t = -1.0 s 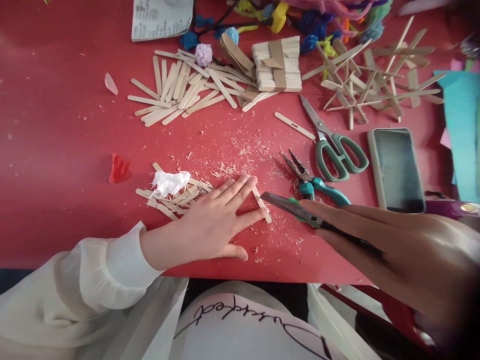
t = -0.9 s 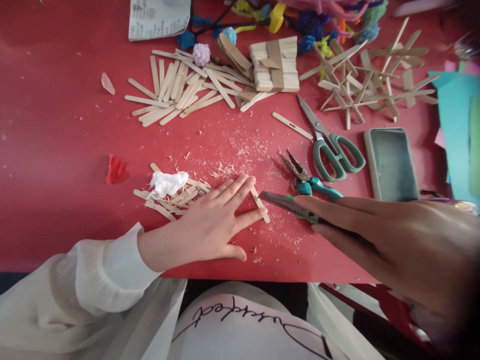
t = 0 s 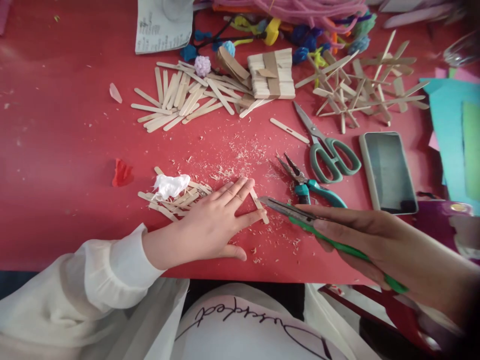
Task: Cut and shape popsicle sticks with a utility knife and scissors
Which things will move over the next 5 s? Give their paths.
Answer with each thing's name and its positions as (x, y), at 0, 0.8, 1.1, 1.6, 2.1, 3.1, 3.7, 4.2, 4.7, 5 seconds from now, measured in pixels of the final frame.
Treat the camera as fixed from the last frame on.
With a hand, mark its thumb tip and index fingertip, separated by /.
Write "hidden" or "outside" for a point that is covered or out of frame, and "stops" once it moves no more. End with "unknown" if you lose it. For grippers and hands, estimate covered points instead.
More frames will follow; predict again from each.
green and black utility knife: (326, 235) (318, 232) (328, 227) (327, 138) (311, 155) (299, 160) (286, 169) (321, 157) (303, 162) (294, 164)
wooden popsicle stick: (259, 205) (254, 212) (270, 195) (271, 145) (281, 156) (274, 160) (268, 168) (265, 154) (272, 172) (267, 175)
left hand: (246, 256)/(265, 210) (247, 208)/(235, 209) (263, 205)/(260, 198) (268, 156)/(260, 162) (276, 172)/(274, 174) (271, 178)/(276, 173) (271, 181)/(274, 178) (276, 161)/(264, 162) (272, 174)/(264, 196) (273, 170)/(260, 197)
right hand: (310, 225)/(292, 214) (318, 248)/(317, 213) (335, 239)/(320, 206) (302, 143)/(310, 146) (282, 160)/(293, 163) (281, 168)/(296, 170) (276, 176)/(280, 171) (297, 163)/(303, 171) (281, 169)/(284, 171) (273, 172)/(290, 178)

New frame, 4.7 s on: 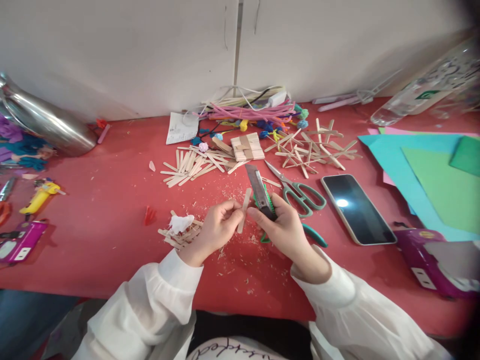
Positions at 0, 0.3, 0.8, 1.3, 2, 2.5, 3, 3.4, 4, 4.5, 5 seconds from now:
green and black utility knife: (263, 203) (260, 204) (256, 208) (258, 206) (257, 208) (252, 214) (259, 204) (258, 204) (251, 215) (253, 212) (251, 208)
wooden popsicle stick: (245, 210) (243, 212) (236, 205) (237, 202) (238, 202) (233, 203) (242, 199) (240, 198) (231, 192) (227, 186) (223, 187)
left hand: (244, 211)/(240, 226) (244, 209)/(239, 228) (238, 201)/(240, 215) (239, 202)/(243, 216) (239, 204)/(238, 216) (233, 208)/(226, 215) (244, 222)/(234, 232) (245, 208)/(245, 218) (226, 202)/(231, 207) (223, 194)/(225, 204) (217, 191)/(218, 204)
right hand: (249, 208)/(255, 209) (247, 210)/(260, 214) (241, 217)/(253, 215) (244, 214)/(254, 212) (248, 216)/(256, 220) (247, 221)/(255, 225) (248, 211)/(257, 217) (246, 212)/(254, 216) (249, 218)/(243, 202) (256, 213)/(245, 201) (256, 212)/(242, 202)

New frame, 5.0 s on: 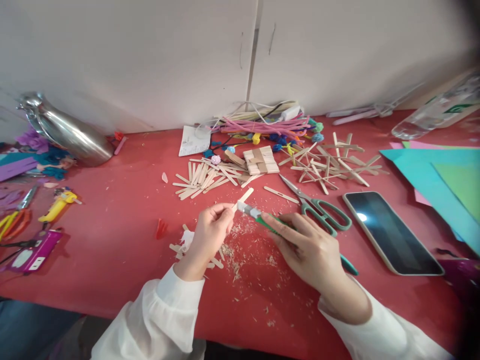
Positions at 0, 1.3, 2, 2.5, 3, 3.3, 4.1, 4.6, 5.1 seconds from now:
green and black utility knife: (270, 226) (296, 217) (290, 217) (276, 224) (281, 234) (278, 244) (290, 238) (329, 242) (342, 266)
wooden popsicle stick: (240, 202) (244, 220) (247, 228) (246, 224) (248, 227) (258, 239) (255, 257) (261, 255) (264, 261)
left hand: (234, 206)/(235, 219) (248, 217)/(240, 236) (251, 221)/(245, 232) (250, 217)/(243, 228) (257, 221)/(250, 229) (274, 239)/(257, 233) (252, 243)/(251, 248) (268, 294)/(263, 258) (271, 322)/(271, 266)
right hand: (276, 230)/(260, 218) (304, 210)/(296, 191) (288, 221)/(281, 192) (274, 228)/(266, 203) (279, 237)/(270, 200) (277, 254)/(260, 212) (305, 248)/(281, 203) (285, 241)/(282, 241) (283, 254)/(274, 248)

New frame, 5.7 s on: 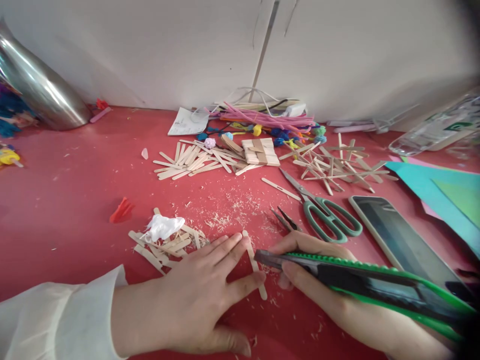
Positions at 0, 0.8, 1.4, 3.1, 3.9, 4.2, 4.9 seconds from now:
green and black utility knife: (367, 285) (351, 286) (318, 314) hidden (328, 319) (344, 298) (327, 307)
wooden popsicle stick: (255, 265) (255, 265) (255, 264) (258, 270) (248, 245) (255, 265) (255, 261)
left hand: (249, 359)/(264, 273) outside/(260, 277) (255, 359)/(261, 272) outside/(275, 286) (240, 290)/(244, 238) (237, 298)/(253, 257) (237, 337)/(263, 276)
right hand: (278, 256)/(270, 258) (294, 260)/(285, 259) (282, 291)/(265, 284) unknown

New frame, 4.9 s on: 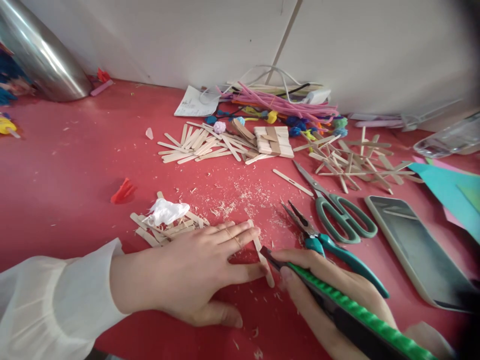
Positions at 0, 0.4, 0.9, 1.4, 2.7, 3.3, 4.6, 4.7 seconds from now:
green and black utility knife: (345, 310) (340, 303) (339, 312) (333, 313) (344, 321) (346, 323) (352, 317) (355, 318)
left hand: (239, 327)/(269, 269) (238, 330)/(268, 269) (242, 324)/(267, 269) (239, 341)/(272, 273) (240, 335)/(271, 272) (241, 335)/(272, 271) (240, 334)/(273, 270) (240, 338)/(273, 272)
right hand: (286, 266)/(275, 259) (283, 262)/(274, 257) (282, 269)/(273, 264) (285, 273)/(274, 265) (292, 278)/(279, 269) (288, 275)/(276, 269) (292, 274)/(279, 269) (294, 273)/(280, 266)

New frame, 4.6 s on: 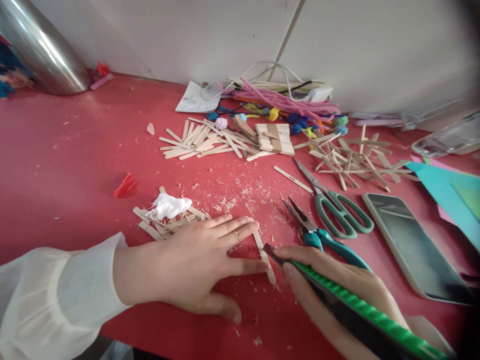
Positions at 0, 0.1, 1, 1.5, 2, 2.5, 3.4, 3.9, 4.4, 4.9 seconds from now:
green and black utility knife: (349, 305) (352, 306) (345, 304) (347, 305) (339, 310) (351, 309) (341, 310) (350, 317) (357, 312) (378, 296)
left hand: (241, 322)/(273, 262) (241, 326)/(273, 264) (242, 328)/(273, 267) (242, 327)/(274, 265) (241, 323)/(273, 265) (243, 325)/(274, 265) (241, 326)/(271, 266) (242, 326)/(274, 266) (244, 323)/(274, 265) (251, 278)/(258, 245)
right hand: (291, 265)/(279, 261) (294, 265)/(280, 258) (287, 261)/(274, 254) (291, 263)/(278, 256) (284, 265)/(272, 259) (294, 267)/(282, 261) (287, 265)/(272, 257) (291, 269)/(275, 262) (294, 268)/(278, 264) (305, 249)/(292, 244)

